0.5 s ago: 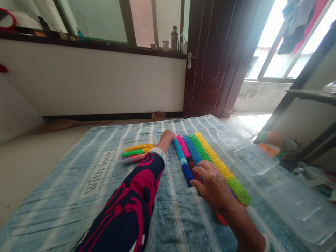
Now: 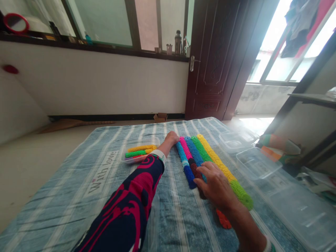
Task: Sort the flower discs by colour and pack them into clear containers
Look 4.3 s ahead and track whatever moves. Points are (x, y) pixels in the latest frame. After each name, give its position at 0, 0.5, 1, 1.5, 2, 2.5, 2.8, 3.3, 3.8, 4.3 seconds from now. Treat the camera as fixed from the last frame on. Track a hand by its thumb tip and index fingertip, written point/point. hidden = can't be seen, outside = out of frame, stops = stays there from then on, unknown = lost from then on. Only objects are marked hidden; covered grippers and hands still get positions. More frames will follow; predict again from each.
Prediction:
right hand: (196, 179)/(196, 177) (192, 160)/(192, 158) (187, 156)/(186, 154) (186, 158)/(184, 156) (189, 159)/(186, 157) (189, 160)/(187, 158) (188, 160)/(187, 158) (188, 160)/(187, 158) stops

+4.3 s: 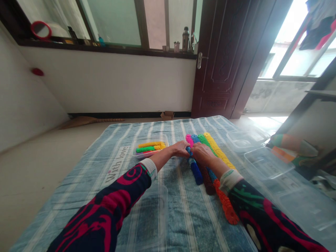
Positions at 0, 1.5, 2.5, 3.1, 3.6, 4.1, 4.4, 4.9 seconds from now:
sky-blue flower disc stack: (189, 151) (185, 147) (138, 222) (133, 237) (136, 245) (135, 247) (130, 250) outside
left hand: (188, 157)/(188, 154) (188, 154)/(185, 153) (143, 225)/(134, 212) (137, 237)/(131, 227) (139, 247)/(124, 238) (136, 251)/outside outside outside
right hand: (192, 155)/(191, 154) (189, 152)/(189, 152) (126, 221)/(130, 224) (107, 228)/(125, 234) (114, 221)/(118, 232) (132, 237)/(120, 233) (144, 239)/(129, 247) (147, 238)/(127, 246)

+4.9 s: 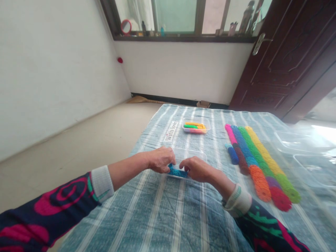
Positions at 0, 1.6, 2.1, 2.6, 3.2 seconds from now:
left hand: (167, 171)/(170, 171) (167, 172)/(170, 176) (181, 179)/(183, 172) (177, 173)/(188, 173) (176, 171)/(189, 169)
right hand: (191, 172)/(179, 172) (186, 169)/(177, 170) (190, 161)/(184, 161) (241, 150)/(235, 147) (240, 157)/(238, 157)

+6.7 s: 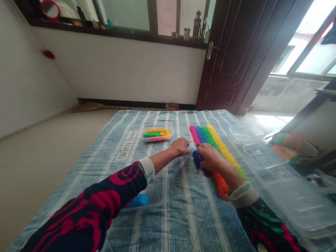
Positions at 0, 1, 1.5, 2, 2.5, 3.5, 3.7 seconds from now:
dark blue flower disc stack: (198, 160) (198, 161) (197, 162) (179, 176) (156, 197) (153, 204) (153, 204)
left hand: (190, 152)/(189, 152) (193, 155)/(193, 156) (188, 158)/(189, 161) (153, 177)/(155, 180) (133, 194)/(149, 175) (139, 204)/(149, 201) (138, 202)/(149, 201)
right hand: (201, 164)/(197, 156) (202, 162)/(198, 158) (202, 164)/(198, 160) (186, 176)/(179, 173) (157, 193)/(153, 197) (163, 195)/(153, 198) (162, 194)/(153, 197)

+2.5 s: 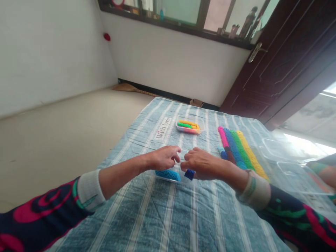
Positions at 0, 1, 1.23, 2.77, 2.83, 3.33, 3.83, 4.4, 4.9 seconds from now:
dark blue flower disc stack: (190, 174) (184, 180) (184, 180) (182, 176) stops
short pale-blue and navy disc stack: (223, 153) (223, 153) (223, 153) (223, 151) (223, 151) (223, 151) (223, 152) (209, 163) (218, 174)
left hand: (173, 165)/(183, 155) (176, 174)/(184, 175) (175, 173)/(184, 176) (224, 147)/(225, 146) (223, 147)/(224, 146) (224, 152)/(223, 150) (225, 152)/(223, 150) (209, 160)/(209, 160) (216, 171)/(218, 171)
right hand: (191, 171)/(186, 173) (194, 175)/(185, 175) (193, 174)/(184, 174) (225, 155)/(225, 152) (224, 155)/(225, 152) (224, 154)/(224, 150) (222, 155)/(223, 153) (211, 167)/(210, 161) (220, 180)/(219, 172)

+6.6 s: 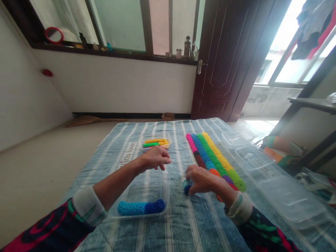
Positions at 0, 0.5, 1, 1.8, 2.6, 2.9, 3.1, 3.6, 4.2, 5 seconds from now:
left hand: (173, 162)/(170, 165) (188, 147)/(187, 147) (187, 136)/(187, 135) (190, 137)/(188, 135) (191, 136)/(189, 136) (192, 136)/(192, 136) (193, 139)/(192, 139) (193, 142)/(194, 140) (194, 146)/(196, 144) unknown
right hand: (189, 196)/(190, 187) (190, 195)/(187, 185) (190, 185)/(190, 180) (191, 182)/(192, 182) (192, 179)/(193, 181) (192, 179)/(192, 180) (192, 179)/(192, 179) (198, 162)/(197, 164) (198, 155)/(196, 152) (198, 156)/(197, 154)

